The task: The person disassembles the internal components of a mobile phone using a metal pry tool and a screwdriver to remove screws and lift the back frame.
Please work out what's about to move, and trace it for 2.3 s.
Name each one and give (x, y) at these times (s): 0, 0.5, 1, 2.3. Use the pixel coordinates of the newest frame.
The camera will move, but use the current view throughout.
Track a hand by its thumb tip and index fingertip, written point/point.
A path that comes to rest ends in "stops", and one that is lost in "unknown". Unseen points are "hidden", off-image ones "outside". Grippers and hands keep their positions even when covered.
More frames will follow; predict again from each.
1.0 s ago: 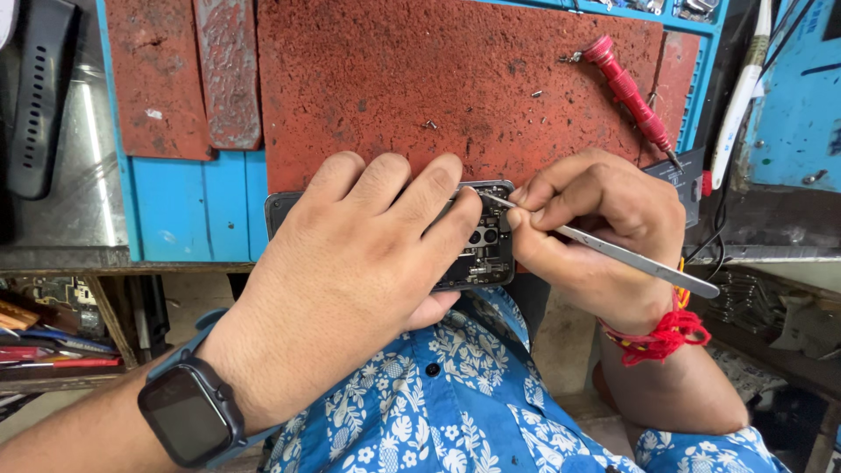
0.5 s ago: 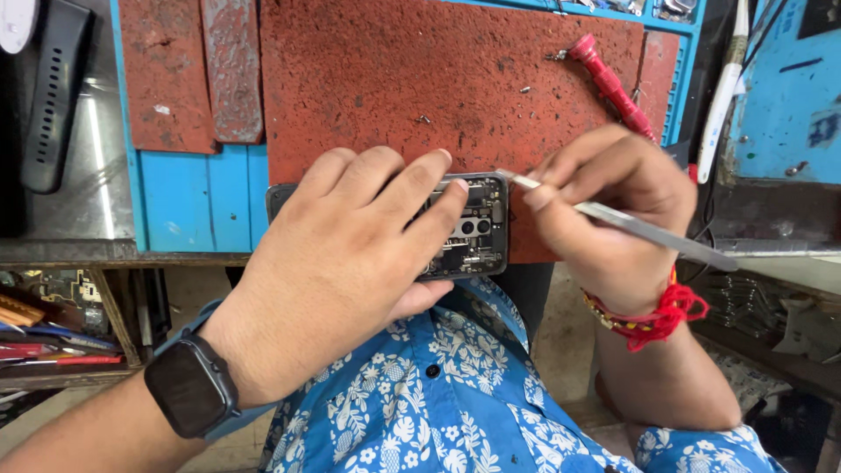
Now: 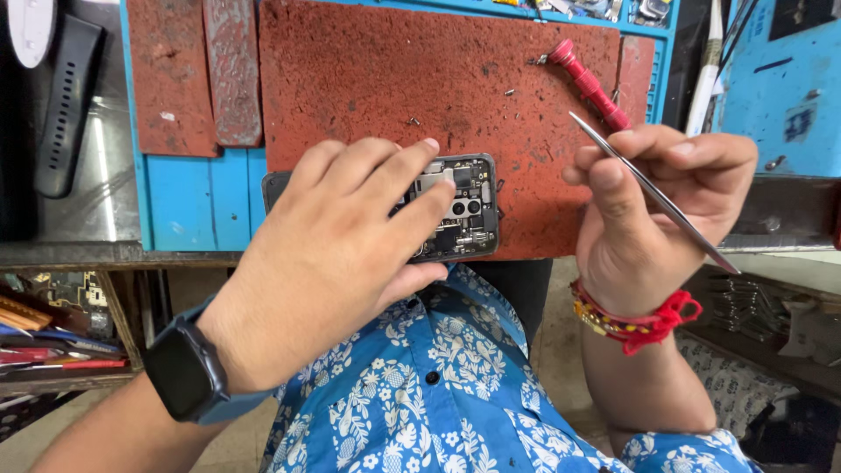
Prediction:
metal pry tool: (654, 193) (757, 28) (662, 26) (662, 26)
red screwdriver: (594, 92) (594, 92) (595, 79) (518, 128)
left hand: (434, 281)/(446, 186) (427, 271)/(434, 202) (380, 280)/(376, 229) (364, 285)/(351, 229)
right hand: (615, 164)/(671, 152) (711, 71)/(690, 96) (590, 100)/(608, 62) (497, 131)/(509, 111)

